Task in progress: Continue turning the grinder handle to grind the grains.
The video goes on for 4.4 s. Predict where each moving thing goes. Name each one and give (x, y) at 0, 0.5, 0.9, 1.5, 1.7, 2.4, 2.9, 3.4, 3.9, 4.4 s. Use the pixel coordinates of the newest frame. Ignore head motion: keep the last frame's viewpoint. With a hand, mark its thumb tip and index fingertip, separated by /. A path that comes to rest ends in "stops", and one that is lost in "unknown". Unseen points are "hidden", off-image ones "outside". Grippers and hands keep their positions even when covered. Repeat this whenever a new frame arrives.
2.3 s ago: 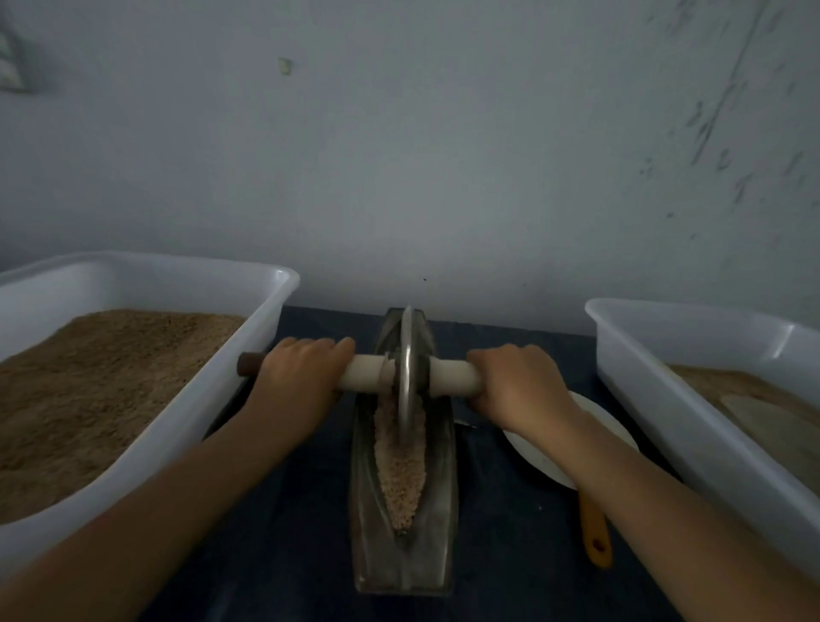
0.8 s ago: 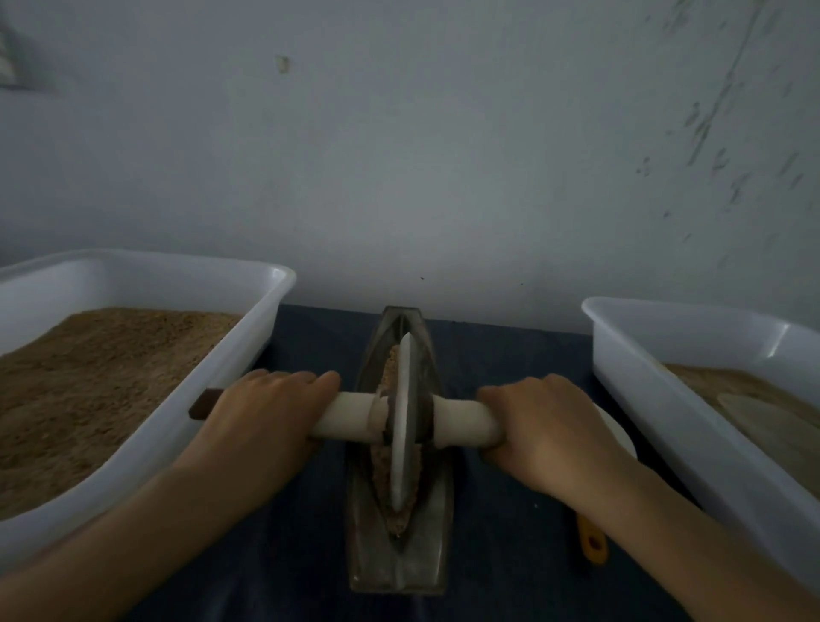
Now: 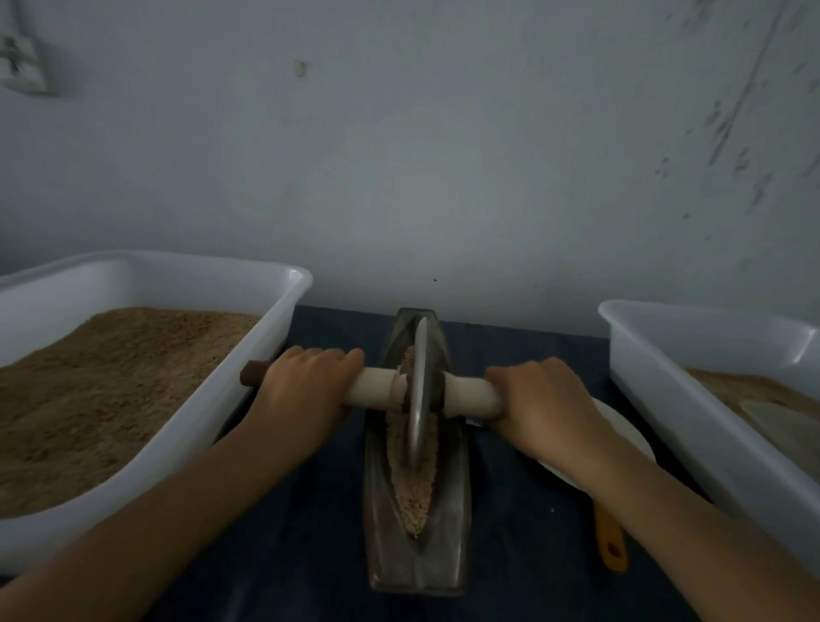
metal grinding wheel with wooden axle handles: (420, 392) (424, 395) (418, 360) (422, 416) (420, 379) (424, 425) (420, 361) (421, 409) (418, 386) (421, 366)
left hand: (364, 390)/(370, 362) (365, 390)/(368, 365) (365, 353)/(364, 336) (359, 429)/(367, 392) (368, 370)/(368, 348) (342, 471)/(355, 412) (366, 354)/(361, 339) (366, 406)/(371, 375) (364, 380)/(363, 360) (366, 361)/(365, 344)
right hand: (473, 402)/(479, 396) (477, 406)/(497, 405) (476, 365)/(479, 363) (482, 425)/(493, 419) (478, 390)/(484, 385) (489, 434)/(496, 427) (480, 375)/(485, 369) (484, 422)/(492, 417) (478, 404)/(490, 395) (478, 377)/(482, 371)

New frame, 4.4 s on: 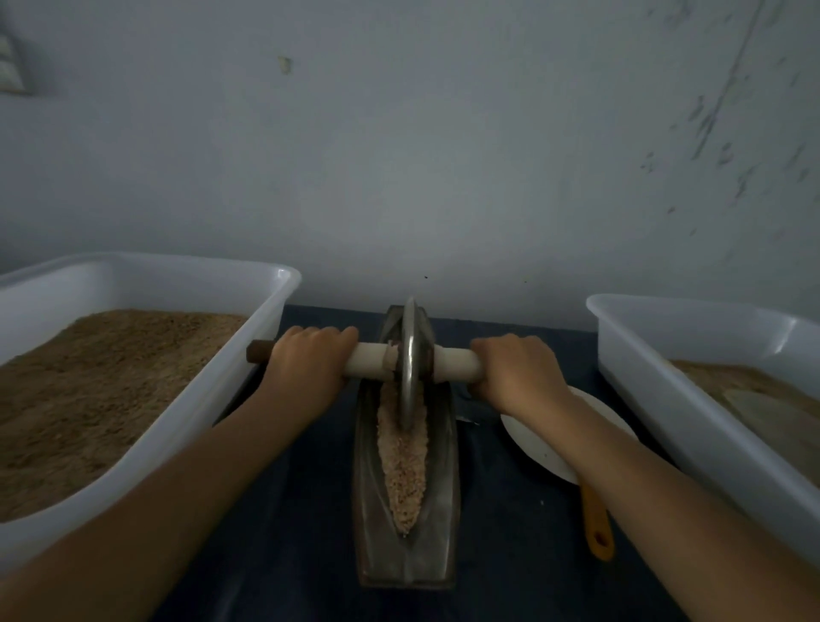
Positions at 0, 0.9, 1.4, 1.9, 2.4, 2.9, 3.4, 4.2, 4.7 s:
metal grinding wheel with wooden axle handles: (410, 363) (408, 359) (408, 387) (404, 401) (410, 355) (412, 422) (413, 358) (413, 414) (413, 347)
left hand: (355, 360)/(354, 342) (353, 355)/(350, 340) (352, 391)/(352, 364) (352, 399)/(350, 376) (356, 349)/(353, 335) (354, 420)/(359, 388) (357, 352)/(355, 336) (352, 412)/(357, 383) (353, 339)/(351, 327)
right hand: (467, 372)/(471, 367) (470, 372)/(478, 367) (466, 393)/(471, 384) (469, 403)/(481, 399) (470, 366)/(479, 362) (489, 431)/(498, 427) (472, 373)/(480, 369) (482, 418)/(501, 422) (471, 362)/(478, 359)

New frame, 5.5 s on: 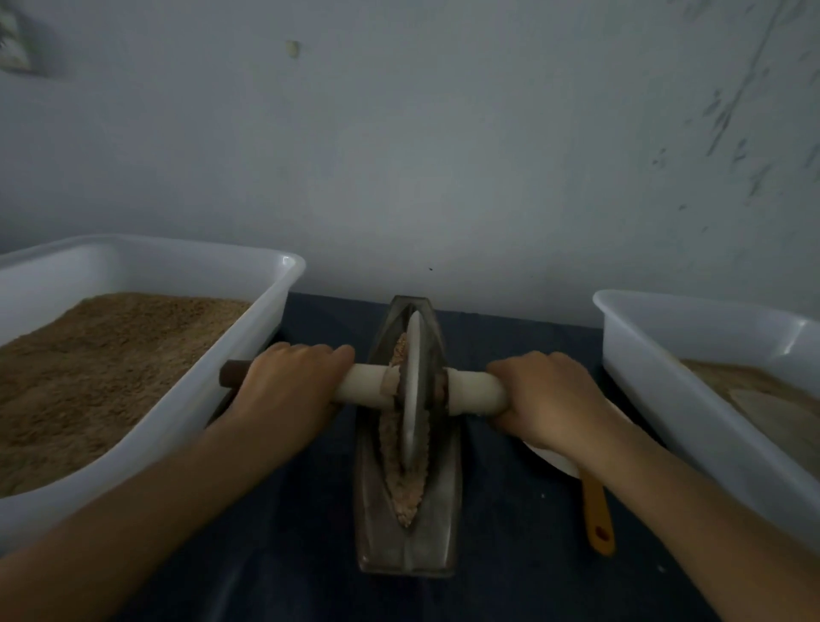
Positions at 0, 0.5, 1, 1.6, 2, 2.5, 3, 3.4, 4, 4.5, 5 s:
metal grinding wheel with wooden axle handles: (415, 389) (413, 344) (415, 413) (415, 333) (413, 379) (415, 387) (414, 341) (413, 402) (415, 352) (413, 372) (418, 396)
left hand: (356, 382)/(356, 364) (356, 339)/(355, 323) (354, 408)/(357, 381) (359, 326)/(356, 313) (359, 375)/(359, 352) (356, 382)/(356, 360) (359, 333)/(356, 318) (356, 399)/(362, 372) (362, 341)/(359, 326) (355, 371)/(357, 346) (360, 386)/(363, 364)
right hand: (477, 399)/(490, 393) (475, 352)/(483, 350) (496, 426)/(518, 422) (473, 347)/(477, 343) (474, 386)/(484, 384) (481, 401)/(495, 401) (475, 351)/(478, 344) (490, 413)/(508, 414) (477, 372)/(484, 362) (483, 386)/(484, 377) (491, 419)/(493, 408)

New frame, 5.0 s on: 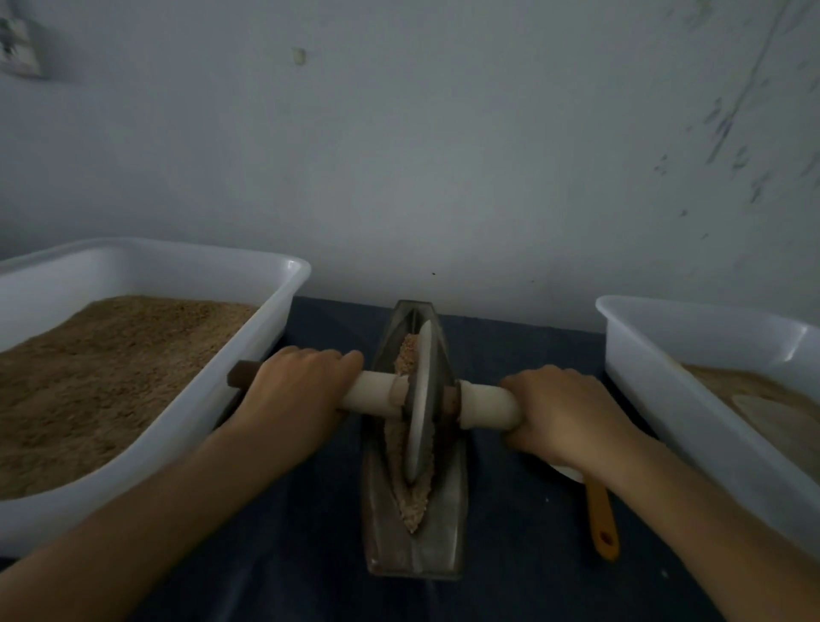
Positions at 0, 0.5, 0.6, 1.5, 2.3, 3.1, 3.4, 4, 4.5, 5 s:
metal grinding wheel with wooden axle handles: (423, 400) (416, 340) (414, 349) (418, 353) (419, 415) (417, 362) (418, 409) (416, 347) (418, 387) (417, 389)
left hand: (365, 391)/(368, 368) (360, 336)/(357, 323) (361, 344)/(358, 330) (361, 343)/(360, 329) (360, 409)/(357, 387) (363, 354)/(362, 338) (363, 404)/(368, 376) (361, 338)/(360, 325) (363, 381)/(364, 361) (358, 380)/(359, 364)
right hand: (494, 424)/(497, 413) (481, 354)/(481, 344) (483, 360)/(485, 353) (485, 369)/(493, 364) (497, 429)/(499, 421) (483, 376)/(493, 371) (495, 418)/(505, 416) (482, 359)/(484, 352) (485, 398)/(491, 392) (486, 403)/(493, 392)

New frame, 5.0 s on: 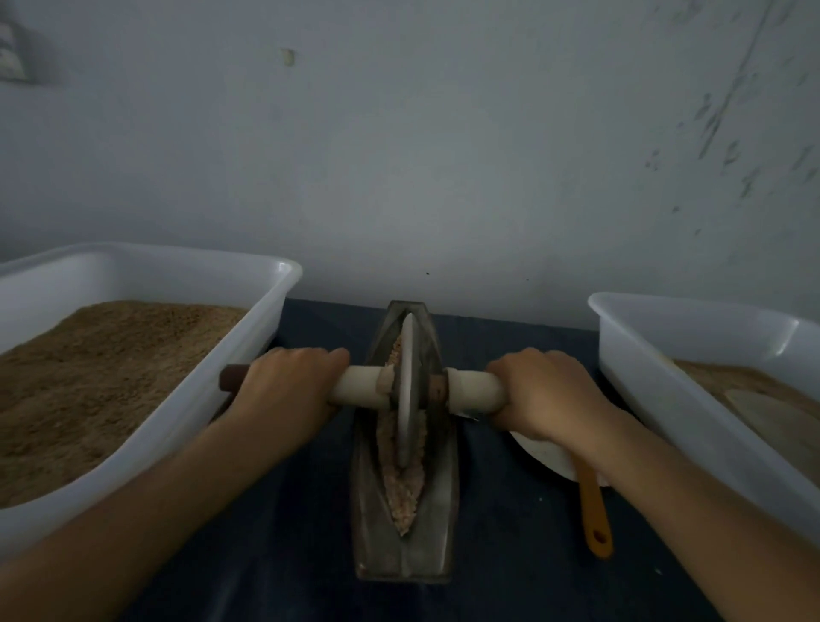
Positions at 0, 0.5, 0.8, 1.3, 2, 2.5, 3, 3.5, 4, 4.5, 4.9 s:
metal grinding wheel with wooden axle handles: (409, 390) (406, 348) (408, 402) (407, 371) (408, 394) (410, 384) (408, 354) (411, 416) (409, 349) (408, 401) (409, 395)
left hand: (350, 382)/(350, 366) (352, 344)/(349, 329) (351, 399)/(354, 378) (353, 363)/(353, 347) (355, 387)/(353, 371) (355, 377)/(353, 360) (356, 349)/(353, 332) (352, 407)/(348, 391) (354, 341)/(351, 328) (353, 398)/(354, 374) (353, 385)/(351, 369)
right hand: (479, 402)/(485, 391) (478, 355)/(477, 348) (484, 411)/(491, 409) (479, 389)/(486, 379) (483, 408)/(498, 404) (482, 403)/(488, 390) (475, 365)/(480, 358) (490, 430)/(499, 425) (476, 364)/(487, 360) (484, 413)/(495, 408) (485, 413)/(492, 400)

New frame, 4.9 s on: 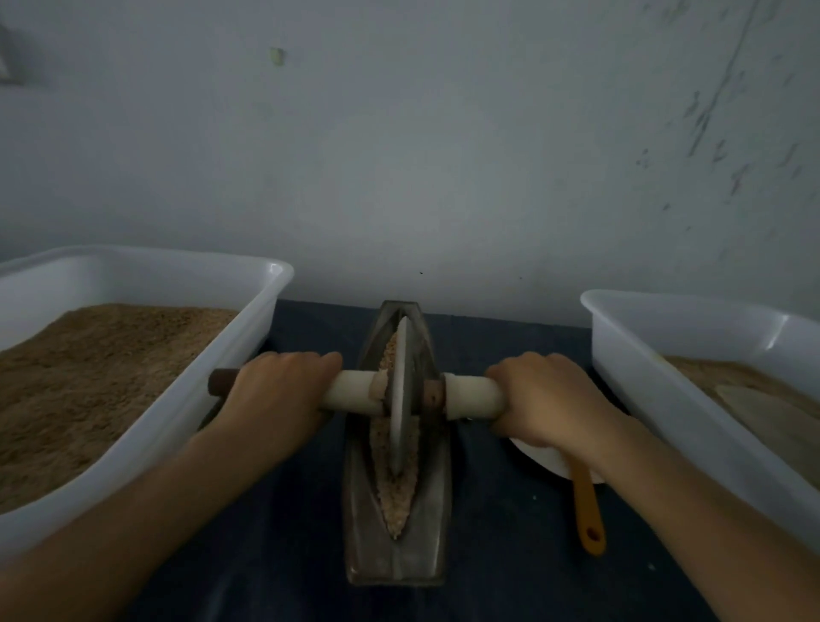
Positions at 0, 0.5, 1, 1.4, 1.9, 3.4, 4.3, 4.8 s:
metal grinding wheel with wooden axle handles: (402, 395) (402, 344) (401, 420) (406, 375) (405, 367) (407, 412) (402, 381) (407, 402)
left hand: (346, 387)/(344, 371) (346, 339)/(342, 328) (343, 420)/(343, 393) (349, 367)/(345, 353) (350, 360)/(348, 343) (349, 411)/(353, 380) (347, 378)/(347, 356) (347, 395)/(347, 377)
right hand: (479, 412)/(486, 399) (474, 356)/(477, 350) (491, 433)/(488, 422) (476, 396)/(482, 383) (474, 385)/(482, 373) (497, 428)/(496, 419) (460, 388)/(465, 383) (469, 412)/(472, 407)

